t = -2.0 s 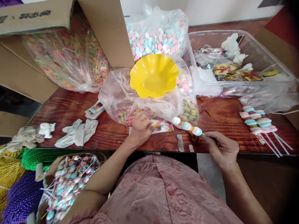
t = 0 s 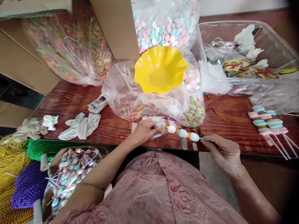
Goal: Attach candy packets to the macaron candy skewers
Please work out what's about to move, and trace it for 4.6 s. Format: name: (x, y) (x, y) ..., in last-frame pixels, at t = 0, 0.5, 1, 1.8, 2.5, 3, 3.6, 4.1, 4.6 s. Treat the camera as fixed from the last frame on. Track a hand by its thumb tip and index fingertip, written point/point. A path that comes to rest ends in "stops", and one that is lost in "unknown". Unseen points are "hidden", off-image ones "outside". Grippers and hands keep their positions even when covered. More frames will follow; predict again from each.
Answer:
macaron candy skewer with white tip: (184, 134) (180, 136) (175, 134) (176, 133) (171, 133) (169, 133) (172, 131) (168, 130) (167, 127)
clear printed candy packet: (158, 128) (158, 129) (161, 130) (164, 132) (162, 129) (162, 130) (160, 128) (159, 126) (157, 123)
left hand: (158, 130)/(154, 132) (157, 130)/(154, 132) (159, 131)/(158, 133) (165, 139)/(175, 125) (164, 135)/(172, 114) (169, 138)/(166, 136) (165, 135)/(162, 132) (155, 124)/(155, 123) (156, 123)/(154, 123)
right hand: (203, 142)/(201, 142) (206, 144)/(198, 142) (198, 145)/(190, 142) (204, 135)/(197, 136) (198, 142)/(192, 146) (193, 141)/(189, 143) (203, 140)/(197, 144) (188, 137)/(190, 144) (188, 139)/(185, 140)

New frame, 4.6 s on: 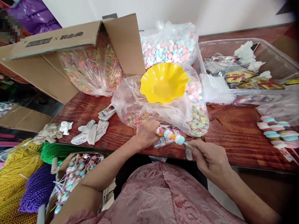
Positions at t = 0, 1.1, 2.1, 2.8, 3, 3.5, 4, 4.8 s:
macaron candy skewer with white tip: (171, 135) (171, 139) (164, 138) (159, 137) (161, 139) (158, 136) (168, 141) (165, 155)
clear printed candy packet: (161, 131) (163, 137) (163, 138) (160, 136) (162, 139) (158, 136) (167, 142) (163, 156)
left hand: (160, 131)/(157, 131) (164, 139)/(163, 138) (159, 140)/(163, 134) (158, 139)/(158, 136) (164, 142)/(166, 140) (167, 129)/(164, 133) (170, 129)/(173, 133) (181, 150)/(175, 158)
right hand: (191, 148)/(188, 149) (192, 149)/(187, 148) (178, 141)/(174, 141) (174, 139)/(170, 140) (175, 138)/(172, 141) (175, 124)/(172, 121) (172, 129)/(167, 129) (183, 149)/(178, 148)

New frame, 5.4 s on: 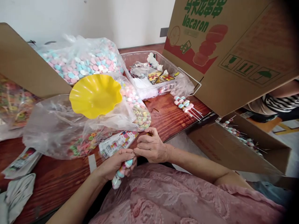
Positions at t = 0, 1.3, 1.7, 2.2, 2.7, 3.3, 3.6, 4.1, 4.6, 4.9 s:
macaron candy skewer with white tip: (123, 170) (118, 147) (115, 149) (125, 142) (118, 144) (117, 143) (124, 139) (124, 149) (111, 176) (110, 168)
clear printed candy packet: (121, 172) (118, 147) (115, 149) (125, 142) (118, 144) (117, 143) (124, 139) (124, 149) (110, 176) (108, 168)
gold twist tie: hidden (135, 128) (157, 119) (129, 138) (122, 141) (125, 141) (129, 133) (129, 144) (125, 174) (122, 171)
left hand: (136, 152)/(132, 162) (119, 138)/(122, 139) (118, 144)/(120, 145) (127, 139)/(131, 139) (121, 146)/(125, 147) (121, 140)/(125, 144) (127, 135)/(130, 140) (129, 147)/(128, 153) (125, 178)/(125, 176) (110, 170)/(111, 170)
right hand: (139, 151)/(136, 152) (136, 128)/(135, 129) (161, 113)/(161, 113) (129, 140)/(134, 143) (118, 143)/(125, 145) (144, 124)/(146, 127) (138, 134)/(138, 133) (129, 148)/(135, 148) (129, 170)/(127, 174) (126, 168)/(125, 171)

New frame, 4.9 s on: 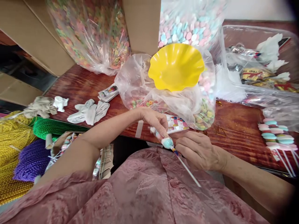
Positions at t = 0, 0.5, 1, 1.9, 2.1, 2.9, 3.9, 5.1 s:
macaron candy skewer with white tip: (164, 139) (176, 117) hidden hidden hidden hidden hidden hidden
clear printed candy packet: (162, 138) (176, 115) hidden hidden hidden hidden hidden hidden
macaron candy skewer with pink tip: (274, 124) (274, 124) (274, 124) (274, 124) (274, 124) hidden (189, 128) (193, 126)
left hand: (166, 142)/(162, 141) (176, 116)/(179, 118) (147, 133)/(155, 128) (168, 128)/(169, 127) (166, 123)/(166, 124) (162, 123)/(163, 124) (164, 122)/(162, 125) (169, 126)/(165, 128)
right hand: (180, 150)/(175, 152) (176, 127)/(177, 134) (152, 137)/(151, 141) (193, 136)/(187, 135) (257, 143)/(252, 142) unknown

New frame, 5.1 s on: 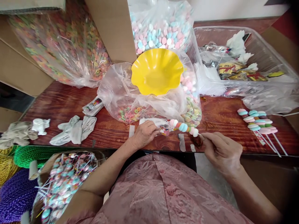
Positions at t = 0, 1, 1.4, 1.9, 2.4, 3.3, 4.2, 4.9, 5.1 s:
macaron candy skewer with pink tip: (183, 127) (208, 122) (168, 119) (176, 117) (187, 114) (192, 134) (194, 138) (184, 138) (182, 140)
clear printed candy packet: (160, 128) (161, 127) (160, 126) (163, 125) (165, 127) (165, 128) (166, 129) (169, 135) (169, 140)
left hand: (160, 131)/(157, 133) (160, 130)/(160, 131) (164, 129)/(160, 133) (166, 132)/(163, 135) (165, 131)/(164, 134) (163, 131)/(163, 134) (167, 134)/(165, 137) (174, 141)/(177, 133) (178, 157)/(177, 139)
right hand: (202, 139)/(199, 137) (203, 142)/(200, 139) (169, 132)/(171, 135) (175, 130)/(175, 133) (179, 131)/(177, 133) (214, 141)/(206, 137) (223, 149)/(212, 142) (210, 145)/(201, 143) (207, 141)/(199, 138)

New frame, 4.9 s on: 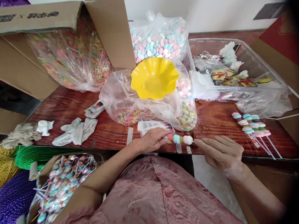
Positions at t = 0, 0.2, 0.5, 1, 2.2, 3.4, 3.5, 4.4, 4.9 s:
macaron candy skewer with pink tip: (178, 139) (176, 140) (174, 140) (171, 140) (167, 134) (164, 136) (164, 136) (166, 123) (154, 116)
clear printed candy packet: (165, 137) (166, 141) (165, 142) (164, 143) (160, 134) (159, 136) (157, 135) (146, 108) (125, 99)
left hand: (170, 142)/(172, 134) (174, 158)/(173, 140) (175, 156)/(170, 146) (173, 157)/(171, 146) (163, 148)/(166, 121) (162, 141)/(161, 138) (161, 140)/(159, 137) (131, 124)/(104, 96) (134, 92)/(137, 104)
right hand: (203, 145)/(194, 143) (200, 142)/(192, 139) (196, 139)/(190, 136) (187, 137)/(185, 135) (189, 136)/(184, 136) (185, 134)/(181, 135) (186, 135)/(183, 137) (178, 131)/(176, 136) (167, 127)/(165, 132)

